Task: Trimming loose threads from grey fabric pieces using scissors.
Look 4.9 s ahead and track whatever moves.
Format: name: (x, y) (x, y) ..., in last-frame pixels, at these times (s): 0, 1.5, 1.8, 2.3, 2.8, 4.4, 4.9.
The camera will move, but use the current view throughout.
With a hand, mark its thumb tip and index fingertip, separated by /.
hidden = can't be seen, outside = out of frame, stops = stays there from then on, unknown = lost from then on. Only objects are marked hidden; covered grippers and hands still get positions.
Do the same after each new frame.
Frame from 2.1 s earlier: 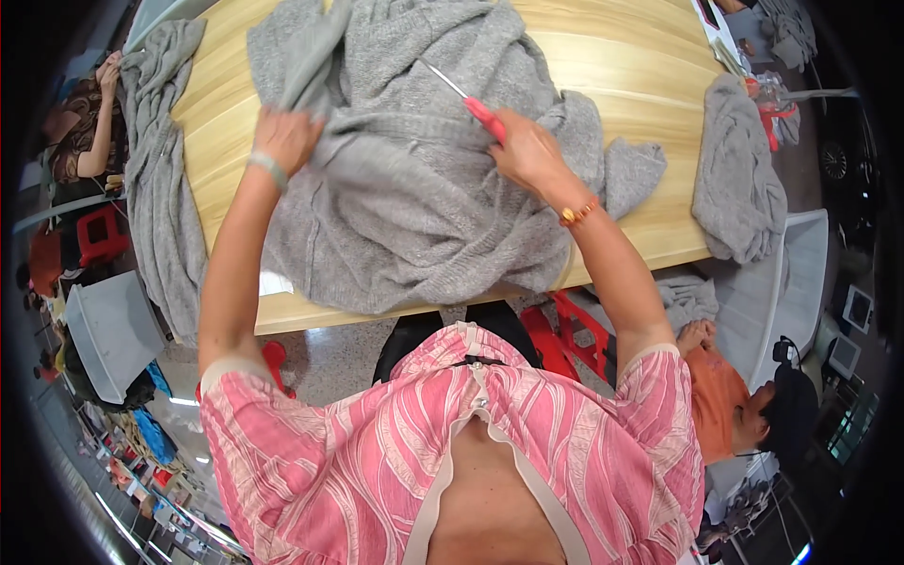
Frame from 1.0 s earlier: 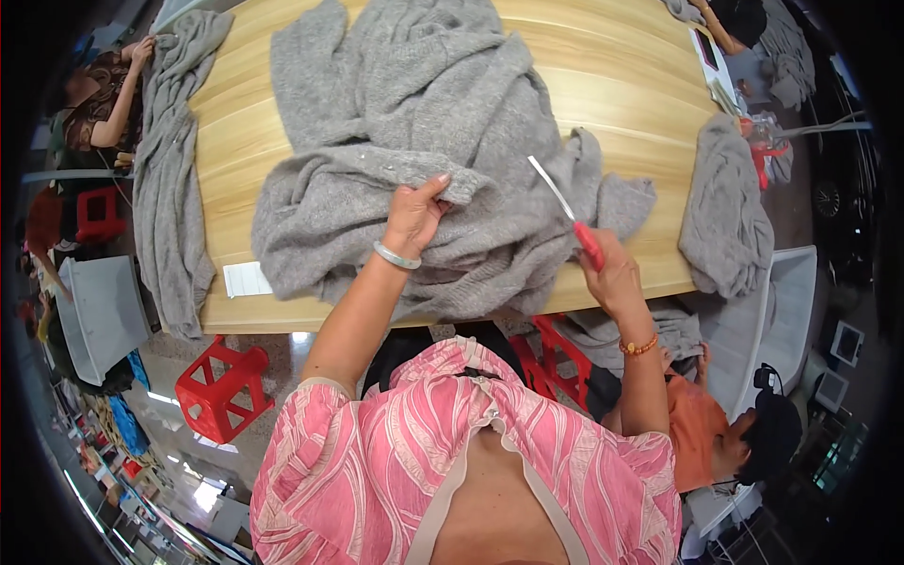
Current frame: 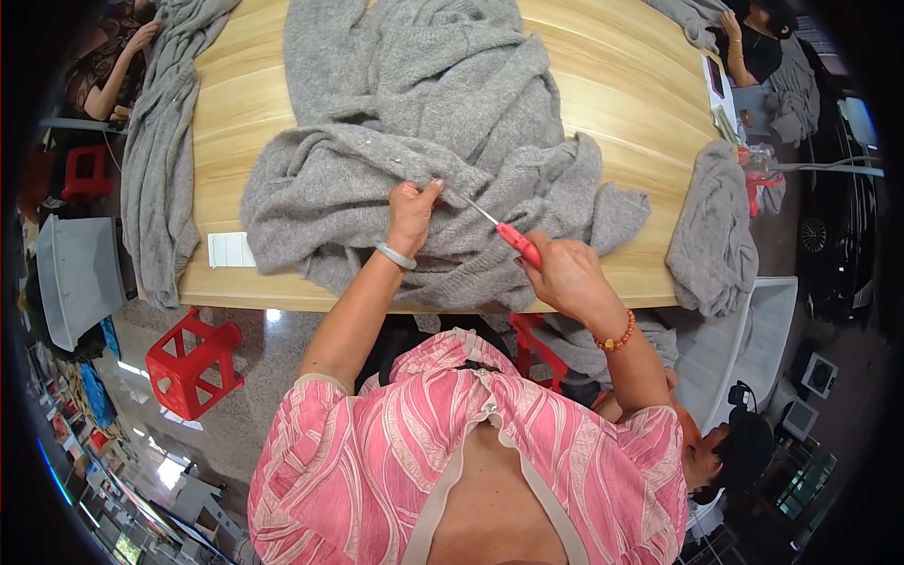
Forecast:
red-handled thread trimmer: (513, 239) (463, 212) (448, 216) (409, 204) (412, 216) hidden (728, 289)
grey knit cardigan: (410, 212) (400, 212) (396, 215) (385, 215) (395, 207) (700, 254) (712, 239)
left hand: (439, 180)/(435, 184) (369, 167)/(376, 169) (343, 146)/(355, 143) (352, 157)/(361, 157) (348, 154)/(360, 156) (655, 342)/(674, 336) (528, 216)/(539, 190)
right hand: (528, 263)/(536, 249) (478, 237)/(481, 222) (469, 235)/(467, 220) (428, 222)/(436, 215) (428, 239)/(435, 233) (699, 306)/(710, 292) (735, 269)/(732, 270)

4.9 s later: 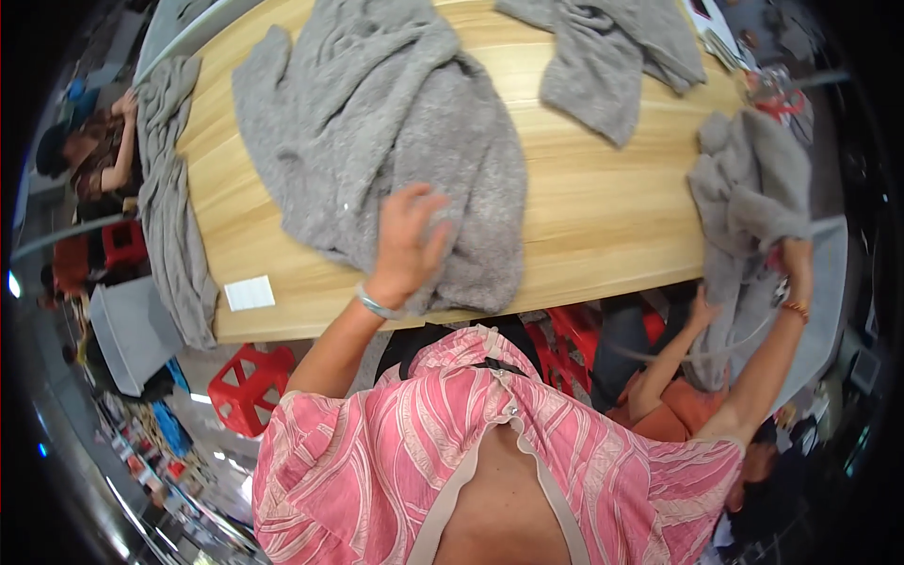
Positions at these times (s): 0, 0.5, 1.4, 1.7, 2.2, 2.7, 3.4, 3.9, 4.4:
red-handled thread trimmer: (780, 261) (648, 288) (787, 169) (653, 215) (439, 268) (424, 266) (443, 291) (407, 301) (440, 300)
grey knit cardigan: (753, 198) (699, 272) (679, 222) (614, 226) stops
grey knit cardigan: (395, 148) (336, 187) (397, 155) (354, 168) (333, 169) (333, 176) (339, 194) (319, 211) (338, 204)
left hand: (432, 229)/(428, 203) (367, 231)/(360, 211) (355, 212)/(359, 201) (395, 199)/(391, 198) (397, 185)/(399, 187) (388, 176)/(394, 180) (377, 217)/(378, 219) (372, 217)/(375, 218) (373, 259)/(378, 250)
right hand: (786, 235)/(784, 237) (633, 301)/(638, 300) (771, 166)/(773, 175) (640, 235)/(643, 227) (444, 292)/(448, 267) (424, 292)/(435, 270) (441, 309)/(452, 288) (415, 319)/(423, 306) (438, 316)/(447, 296)

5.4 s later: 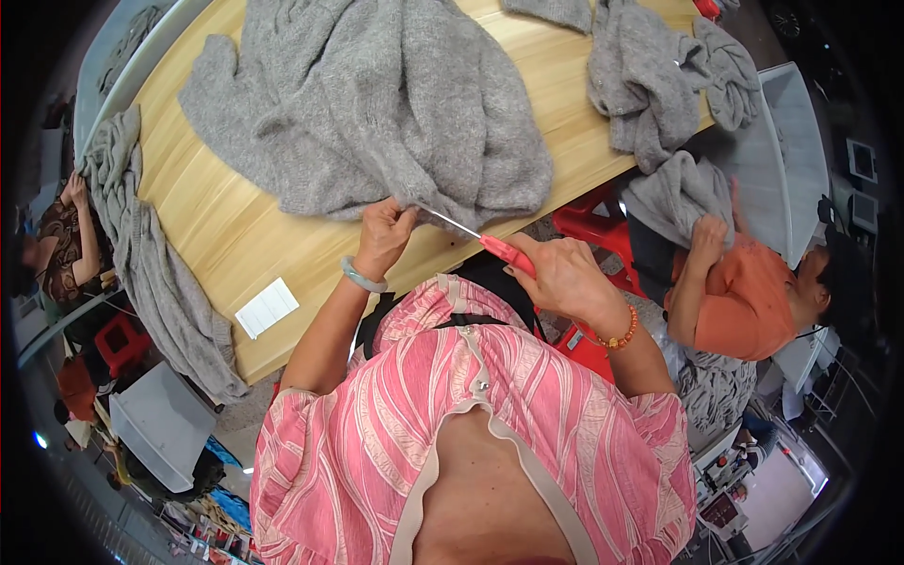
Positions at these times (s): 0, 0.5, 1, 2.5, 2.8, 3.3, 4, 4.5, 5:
red-handled thread trimmer: (499, 249) (507, 252) (563, 187) (457, 213) (447, 217) (474, 215) (446, 195) (444, 196) (487, 164)
grey knit cardigan: (395, 106) (391, 105) (392, 98) (375, 99) (374, 102) (384, 98) (370, 94) (383, 93) (382, 78)
left hand: (412, 205)/(421, 203) (390, 168)/(409, 166) (308, 86)/(340, 71) (357, 166)/(348, 191) (361, 181)/(355, 201) (313, 138)/(333, 134) (294, 123)/(319, 126) (345, 138)/(342, 133) (360, 172)/(359, 169)
right hand: (516, 269)/(516, 246) (519, 275)/(519, 250) (560, 213)/(555, 176) (479, 234)/(479, 214) (476, 233)/(470, 213) (490, 228)/(477, 201) (463, 209)/(456, 185) (469, 213)/(469, 197) (497, 181)/(501, 169)

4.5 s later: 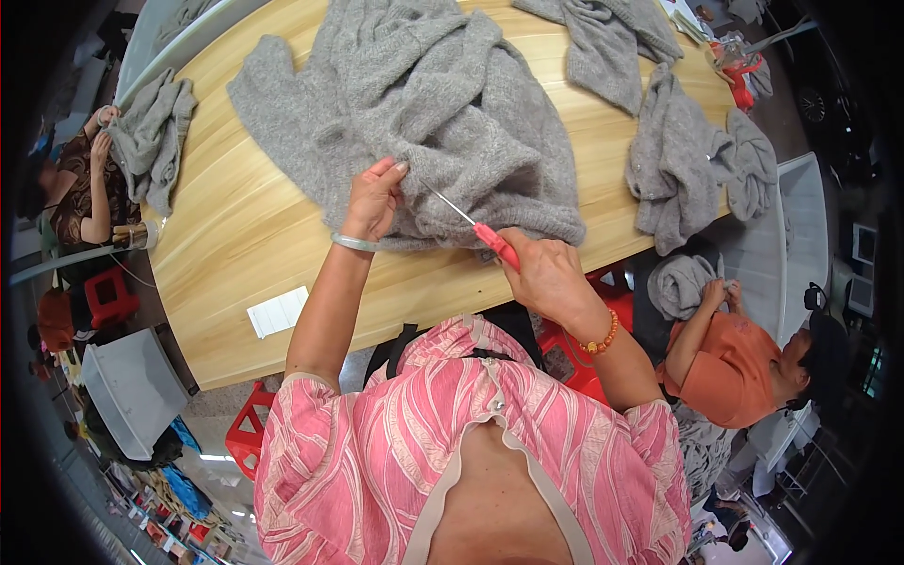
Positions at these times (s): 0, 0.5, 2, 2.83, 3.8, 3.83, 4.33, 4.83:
red-handled thread trimmer: (490, 239) (530, 217) (634, 207) (614, 34) (569, 192) (567, 188) (532, 159) (477, 134)
grey knit cardigan: (445, 134) (443, 119) (471, 62) outside (471, 88) (471, 88) (466, 94) (450, 97)
left hand: (403, 167)/(400, 163) (409, 202)/(407, 199) (503, 38)/(507, 17) unknown
right hand: (510, 257)/(511, 243) (537, 233)/(540, 223) (635, 220)/(638, 206) (616, 54)/(620, 20) (578, 210)/(588, 200) (574, 205)/(583, 196) (541, 172)/(545, 159) (491, 155)/(499, 141)

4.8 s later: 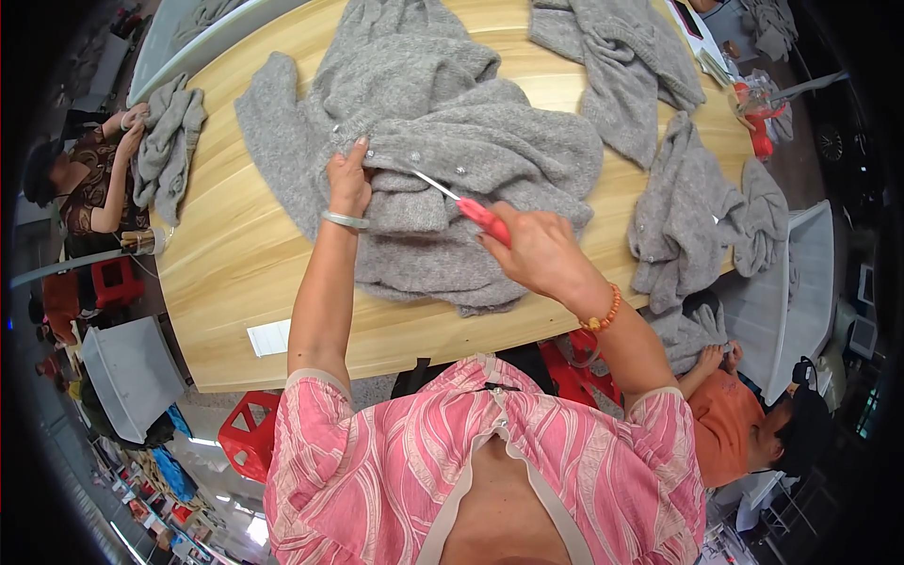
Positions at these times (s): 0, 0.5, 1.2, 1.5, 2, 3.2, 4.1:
red-handled thread trimmer: (476, 213) (477, 236) (521, 248) (531, 242) (484, 271) (577, 235) (523, 290)
grey knit cardigan: (459, 153) (463, 156) (465, 151) (452, 149) (437, 129) (464, 167) (475, 203)
left hand: (365, 137)/(363, 130) (371, 144)/(347, 130) (445, 184)/(444, 176) (427, 187)/(431, 168) (362, 155)/(358, 146) (391, 186)/(408, 157) (492, 305)/(496, 257)
right hand: (487, 238)/(498, 222) (490, 257)/(496, 239) (524, 274)/(537, 260) (530, 270)/(542, 256) (487, 291)/(499, 277) (548, 252)/(566, 231) (509, 336)/(494, 317)

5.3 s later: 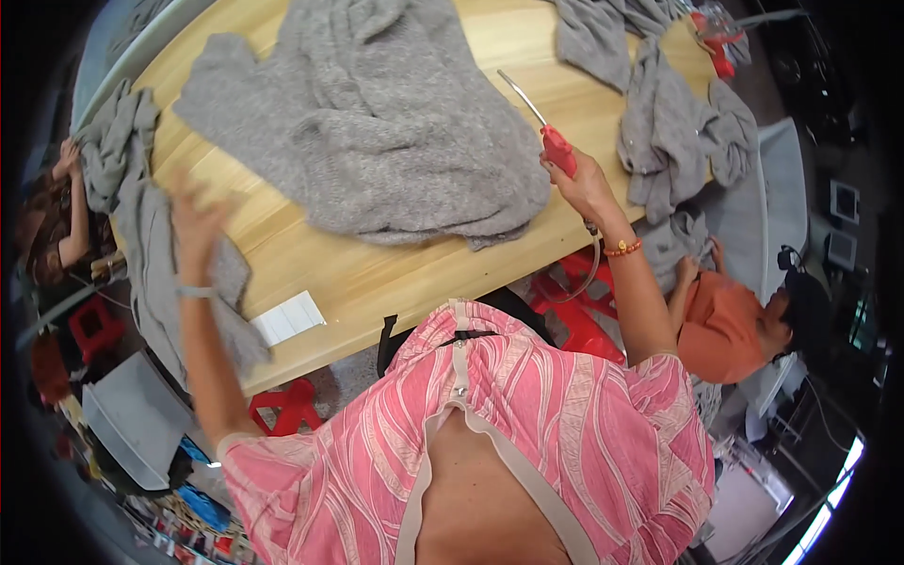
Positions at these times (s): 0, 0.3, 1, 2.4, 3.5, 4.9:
red-handled thread trimmer: (555, 145) (498, 214) (530, 192) (660, 106) (426, 120) (475, 110)
grey knit cardigan: (410, 155) (414, 149) (451, 154) (554, 101) (414, 96) (385, 58)
left hand: (211, 212)/(176, 177) (296, 208)/(293, 184) (254, 163)/(256, 169) (423, 141)/(427, 120) (335, 162)/(330, 167) (356, 54)/(355, 49)
right hand: (540, 167)/(539, 154) (510, 226)/(512, 210) (540, 209)/(538, 192) (638, 122)/(633, 109) (447, 147)/(442, 127) (490, 136)/(499, 122)

